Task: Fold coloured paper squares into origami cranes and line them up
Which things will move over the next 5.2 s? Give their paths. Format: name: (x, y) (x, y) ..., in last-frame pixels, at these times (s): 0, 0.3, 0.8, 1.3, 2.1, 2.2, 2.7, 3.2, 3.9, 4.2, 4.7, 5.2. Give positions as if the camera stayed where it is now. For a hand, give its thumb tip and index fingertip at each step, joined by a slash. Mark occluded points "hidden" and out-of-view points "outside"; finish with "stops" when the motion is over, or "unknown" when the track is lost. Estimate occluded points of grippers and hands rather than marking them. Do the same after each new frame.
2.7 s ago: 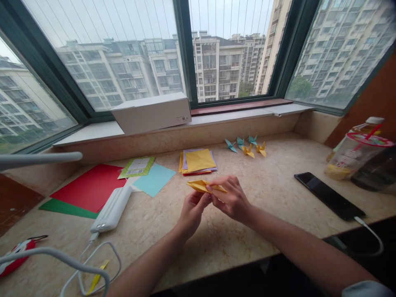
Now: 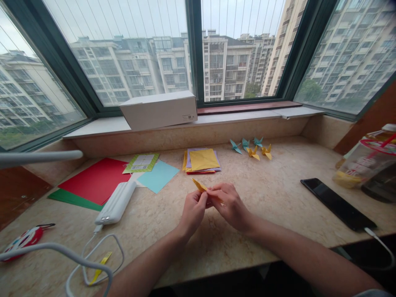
yellow origami crane: (206, 190) (209, 191) (211, 192) (211, 192) (214, 190) (215, 190) (212, 192) (213, 193) (212, 186) (215, 196) (213, 196) (211, 193)
left hand: (211, 191)/(216, 194) (215, 192)/(218, 193) (213, 193)/(217, 193) (211, 189)/(206, 179) (212, 196)/(214, 190) (214, 196)/(214, 190) (211, 191)/(210, 194) (212, 191)/(212, 189) (212, 192)/(208, 184) (214, 194)/(212, 186) (213, 191)/(213, 192) (210, 189)/(207, 190)
right hand: (211, 198)/(206, 195) (215, 190)/(211, 189) (215, 190)/(210, 188) (216, 189)/(215, 183) (219, 190)/(215, 190) (219, 187)/(216, 189) (216, 192)/(213, 192) (215, 191)/(213, 191) (217, 189)/(217, 179) (218, 191)/(215, 190) stops

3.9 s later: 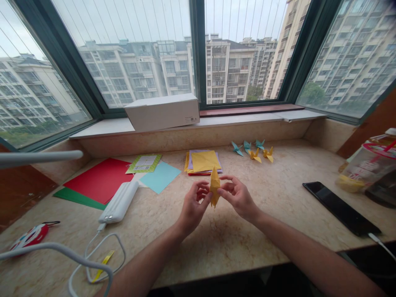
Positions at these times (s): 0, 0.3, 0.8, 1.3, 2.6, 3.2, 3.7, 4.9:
yellow origami crane: (214, 187) (217, 197) (215, 197) (212, 194) (215, 191) (213, 196) (218, 194) (215, 189)
left hand: (214, 193)/(210, 185) (216, 194)/(213, 187) (214, 192)/(215, 193) (212, 190)/(209, 190) (211, 192)/(209, 187) (211, 190)/(212, 189) (216, 198)/(216, 188) (212, 190)/(213, 185)
right hand: (218, 190)/(219, 181) (219, 192)/(217, 191) (219, 193)/(217, 188) (217, 194)/(216, 190) (221, 193)/(221, 190) (220, 197)/(213, 188) (222, 190)/(217, 189) (222, 191)/(219, 190)

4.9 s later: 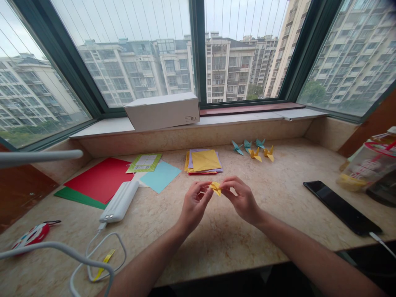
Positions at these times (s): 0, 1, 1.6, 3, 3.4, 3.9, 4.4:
yellow origami crane: (215, 188) (215, 188) (215, 187) (215, 188) (213, 190) (216, 194) (217, 198)
left hand: (212, 190)/(213, 184) (214, 193)/(213, 181) (214, 194)/(215, 194) (214, 191)/(216, 190) (212, 190)/(215, 191) (216, 194)/(218, 194) (218, 197)/(218, 202)

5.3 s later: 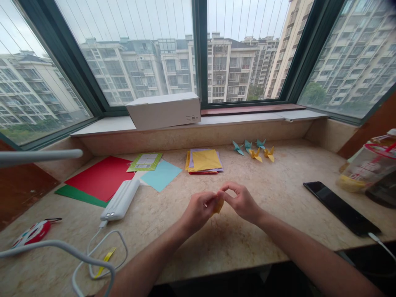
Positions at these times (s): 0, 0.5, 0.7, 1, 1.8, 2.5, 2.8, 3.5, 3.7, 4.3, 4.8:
yellow origami crane: (218, 204) (221, 200) (219, 201) (222, 197) (213, 196) (215, 198) (215, 197) (212, 193) (212, 192) (214, 202) (213, 201)
left hand: (221, 198)/(221, 207) (221, 198)/(222, 197) (220, 198)/(221, 196) (222, 199)/(227, 197) (219, 198)/(221, 192) (217, 196)/(220, 200) (216, 196)/(218, 200) (214, 194)/(217, 198) stops
right hand: (219, 193)/(221, 197) (221, 188)/(220, 182) (221, 191)/(219, 185) (223, 187)/(221, 179) (222, 191)/(221, 189) (223, 196)/(220, 196) stops

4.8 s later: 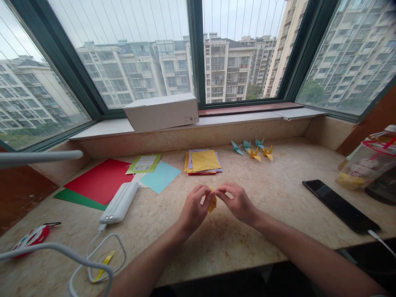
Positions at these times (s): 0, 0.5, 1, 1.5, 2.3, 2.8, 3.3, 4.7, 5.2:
yellow origami crane: (212, 201) (211, 202) (215, 198) (218, 183) (215, 184) (223, 190) (226, 190) (218, 194) (217, 196)
left hand: (213, 194)/(214, 198) (212, 193)/(212, 199) (214, 194)/(214, 187) (213, 190)/(208, 186) (217, 193)/(214, 196) (221, 201)/(221, 208) (221, 200)/(223, 206) (217, 195)/(216, 193) (217, 196)/(217, 196)
right hand: (215, 193)/(216, 197) (220, 185)/(220, 188) (217, 188)/(218, 191) (221, 185)/(221, 185) (223, 183)/(222, 180) (224, 180)/(221, 179) (226, 178)/(223, 174) (219, 191)/(218, 192) (223, 185)/(217, 182)

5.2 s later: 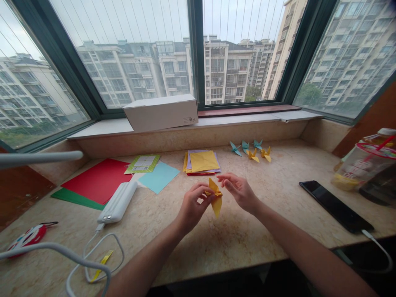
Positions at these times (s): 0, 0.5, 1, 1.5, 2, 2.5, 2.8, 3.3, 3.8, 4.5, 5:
yellow origami crane: (215, 196) (218, 189) (222, 188) (219, 189) (214, 183) (210, 179) (206, 183) (212, 200) (215, 187) (238, 155) (237, 155)
left hand: (215, 196)/(216, 196) (220, 196)/(219, 203) (220, 200)/(219, 205) (216, 194)/(216, 198) (208, 186)/(207, 187) (209, 189)/(204, 185) (202, 185)/(202, 186) (209, 193)/(209, 197) (204, 190)/(206, 188) (202, 190)/(200, 198) (202, 192)/(200, 199)
right hand: (222, 185)/(215, 182) (218, 183)/(219, 184) (226, 176)/(226, 181) (224, 181)/(225, 173) (225, 180)/(225, 172) (220, 179)/(223, 178) (214, 189)/(216, 188) (212, 197)/(212, 199) (219, 184)/(219, 185) (238, 153)/(238, 151) (240, 150)/(239, 147)

